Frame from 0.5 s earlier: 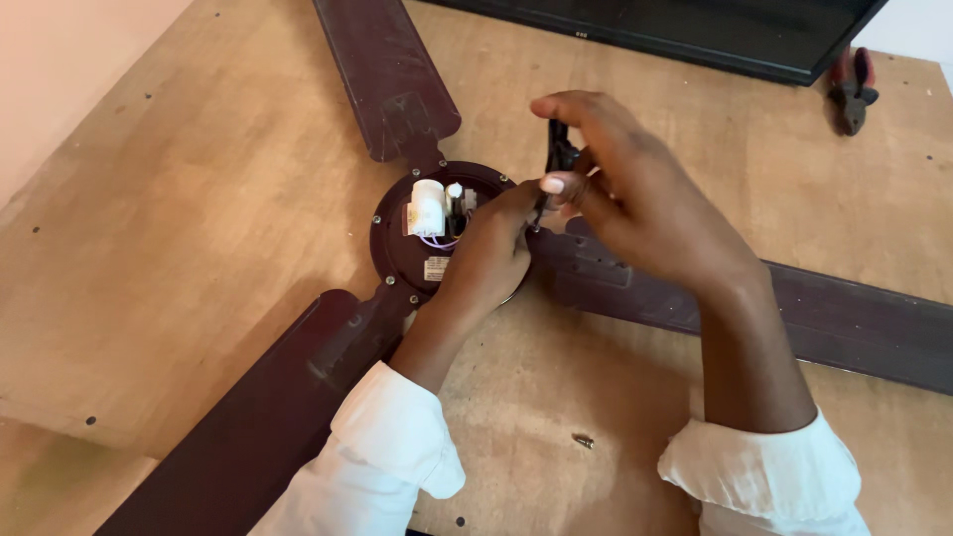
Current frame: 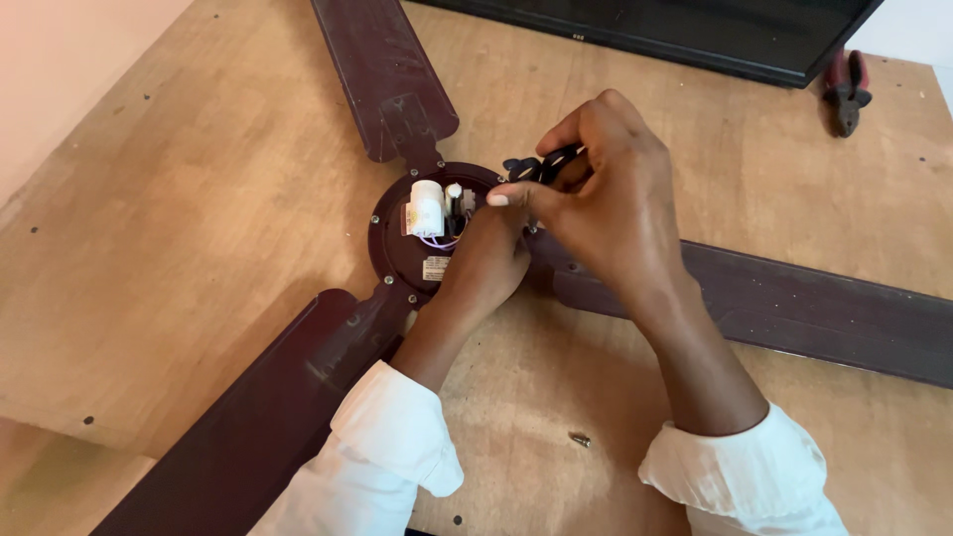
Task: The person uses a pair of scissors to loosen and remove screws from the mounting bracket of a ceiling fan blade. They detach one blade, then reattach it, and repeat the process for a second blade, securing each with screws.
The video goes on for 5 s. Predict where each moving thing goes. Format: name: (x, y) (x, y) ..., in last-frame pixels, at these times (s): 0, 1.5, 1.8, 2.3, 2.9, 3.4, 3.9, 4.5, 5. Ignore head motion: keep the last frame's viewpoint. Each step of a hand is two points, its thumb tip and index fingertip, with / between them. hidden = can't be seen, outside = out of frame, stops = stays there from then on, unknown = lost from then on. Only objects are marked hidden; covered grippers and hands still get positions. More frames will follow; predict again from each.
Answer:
black-handled scissors: (539, 176) (569, 391) stops
maroon fan blade: (789, 308) (783, 304) (777, 291) (776, 279) (777, 273) (776, 278) stops
left hand: (514, 240)/(532, 208) (531, 186)/(550, 169) (534, 185)/(550, 167) (537, 186)/(553, 169) (541, 190)/(553, 169) (544, 190)/(553, 169) (544, 192)/(553, 173) (529, 202)/(545, 180) (520, 199)/(546, 176)
right hand: (501, 191)/(557, 155) (539, 293)/(536, 220) (550, 277)/(530, 223) (546, 279)/(530, 224) (546, 279)/(533, 224) (545, 277)/(540, 231) (538, 281)/(526, 223) (576, 282)/(582, 249) (590, 445)/(570, 418)

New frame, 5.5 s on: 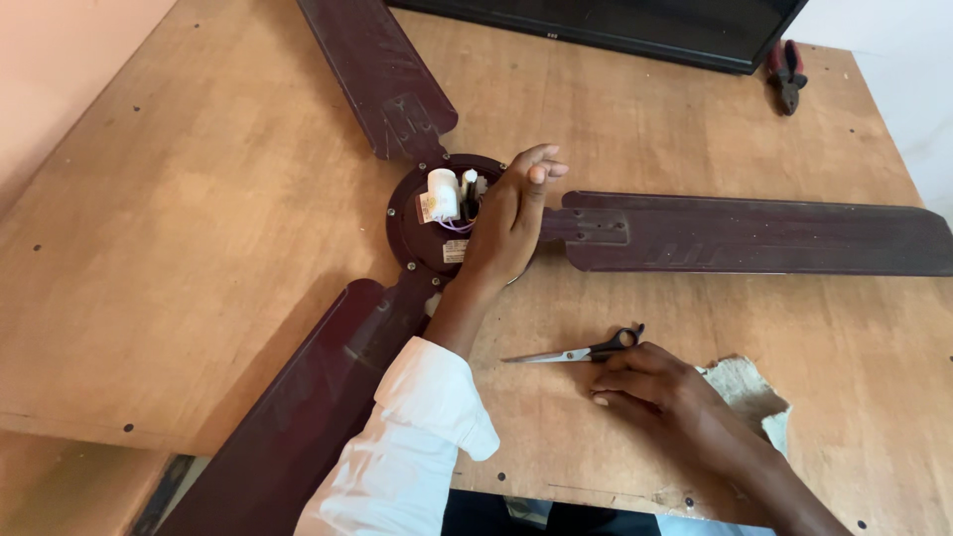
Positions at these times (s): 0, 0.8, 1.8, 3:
left hand: (538, 167)/(553, 147) (563, 174)/(559, 161) (575, 196)/(567, 192) (574, 198)/(571, 174)
right hand: (605, 403)/(595, 385) (595, 395)/(595, 380) (592, 390)/(595, 380) (647, 461)/(641, 419)

